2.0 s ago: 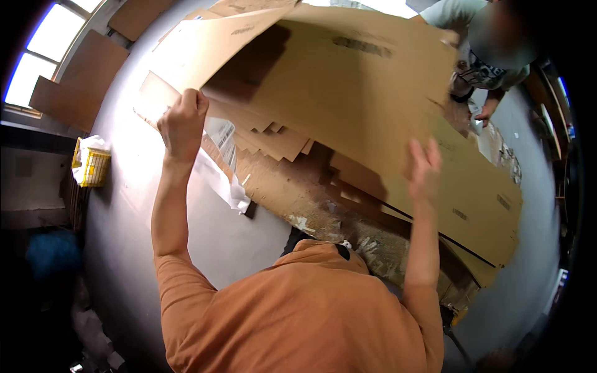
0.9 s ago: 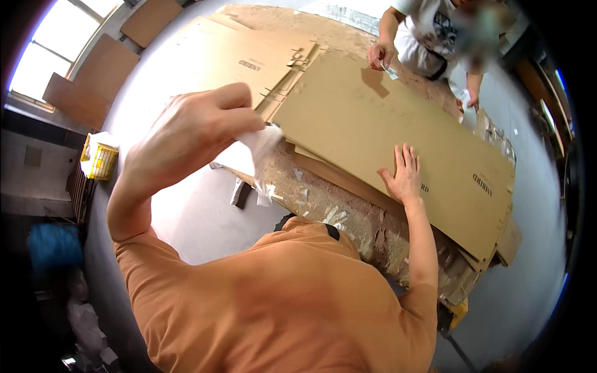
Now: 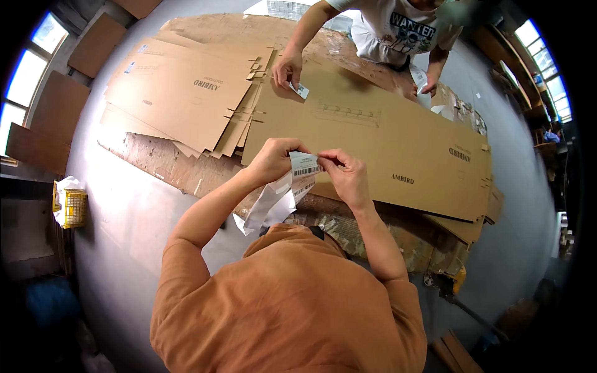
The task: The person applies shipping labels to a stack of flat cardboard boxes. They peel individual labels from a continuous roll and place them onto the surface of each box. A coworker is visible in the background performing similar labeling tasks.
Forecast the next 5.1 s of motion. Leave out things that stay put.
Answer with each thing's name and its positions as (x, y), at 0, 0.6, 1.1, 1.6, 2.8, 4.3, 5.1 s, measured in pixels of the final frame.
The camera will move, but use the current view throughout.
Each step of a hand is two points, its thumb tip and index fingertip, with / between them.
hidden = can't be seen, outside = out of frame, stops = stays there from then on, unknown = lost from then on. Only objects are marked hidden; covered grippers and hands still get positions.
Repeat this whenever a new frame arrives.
white barcode label strip: (285, 189) (307, 184) stops
white barcode label: (305, 164) (318, 114) (295, 110) (295, 116) (298, 121) (298, 104) (293, 102)
left hand: (305, 161)/(307, 155) (288, 165)/(289, 161) stops
right hand: (322, 161)/(321, 158) (333, 118)/(333, 119) (308, 110)/(308, 111) (307, 116)/(308, 118) (311, 122)/(311, 124) (310, 103)/(310, 104) (291, 114)/(299, 97)

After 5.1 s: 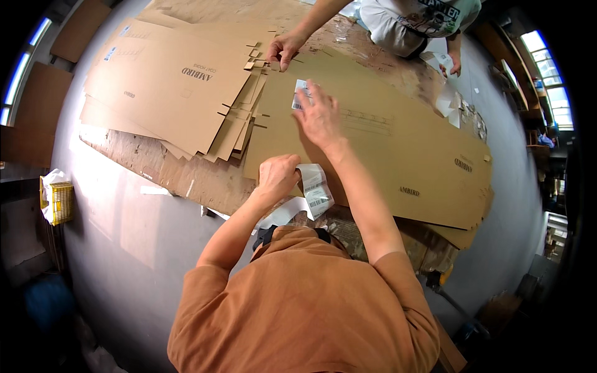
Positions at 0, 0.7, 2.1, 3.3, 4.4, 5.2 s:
white barcode label strip: (314, 190) (320, 208) (317, 177) (314, 172) (324, 200) (350, 209)
flat cardboard box: hidden hidden (384, 142) (384, 142) (388, 140) (402, 150)
white barcode label: (299, 101) (130, 33) stops
white barcode label: hidden (329, 187) (321, 100) (323, 100) (123, 41) (123, 41)
left hand: (296, 169)/(294, 166) (314, 181)/(316, 172) (307, 143)/(311, 136) (308, 130)/(322, 111) (345, 177)/(351, 165) (361, 191)/(367, 184)
right hand: (295, 113)/(305, 94) (338, 195)/(343, 168) (328, 100)/(329, 102) (341, 100)/(356, 100) (475, 204)/(478, 210) (503, 223)/(499, 224)

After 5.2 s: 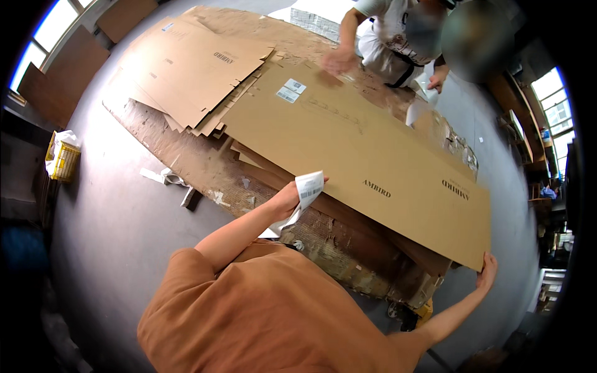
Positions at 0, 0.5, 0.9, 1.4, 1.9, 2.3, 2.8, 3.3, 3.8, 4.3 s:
white barcode label strip: (303, 198) (192, 156) (158, 180) (199, 160) (252, 167) (266, 172) (270, 171) (271, 170) (272, 171) (260, 175)
flat cardboard box: (364, 149) (242, 95) (189, 62) stops
white barcode label: hidden hidden hidden (135, 120) (233, 99) (261, 69) (275, 72) (276, 72) (274, 75) (266, 61)
left hand: (315, 180)/(325, 178) (173, 123)/(174, 111) (150, 169)/(152, 158) (210, 118)/(211, 103) (274, 149)/(275, 143) (270, 143)/(270, 142) (271, 149)/(270, 147) (272, 151)/(270, 148) (272, 151)/(270, 147) (269, 153)/(267, 154)
right hand: (489, 251)/(484, 253) (353, 177)/(359, 167) (227, 100)/(232, 98) (220, 139)/(230, 112) (281, 152)/(284, 146) (307, 127)/(309, 128) (303, 103)/(304, 107) (302, 103)/(303, 106) (298, 101)/(309, 105) (430, 214)/(444, 219)

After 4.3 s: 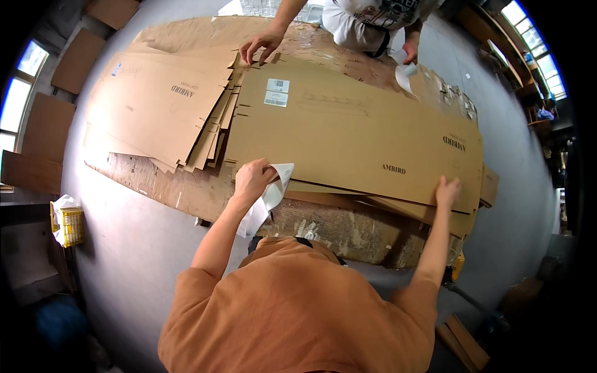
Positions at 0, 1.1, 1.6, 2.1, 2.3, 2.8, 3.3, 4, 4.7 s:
white barcode label strip: (270, 194) (275, 218) (275, 203) (285, 215) (282, 217) (249, 216) (222, 207) (253, 192) (267, 162)
flat cardboard box: (359, 133) (334, 121) (361, 135) (362, 140) (336, 127) (245, 65) (157, 96) stops
white barcode label: hidden hidden hidden hidden hidden hidden (224, 188) (286, 117) (274, 83)
left hand: (271, 170)/(269, 169) (277, 196)/(286, 179) (282, 167)/(288, 149) (298, 191)/(294, 162) (287, 199)/(266, 172) (246, 192)/(244, 187) (221, 179)/(224, 169) (251, 154)/(251, 153) (264, 111)/(274, 92)
right hand: (443, 177)/(456, 178) (451, 195)/(456, 199) (440, 199)/(446, 204) (487, 197)/(484, 191) (481, 186)/(477, 180) (351, 125)/(353, 116) (359, 158)/(367, 137) (303, 115)/(301, 113) (284, 81)/(285, 81)

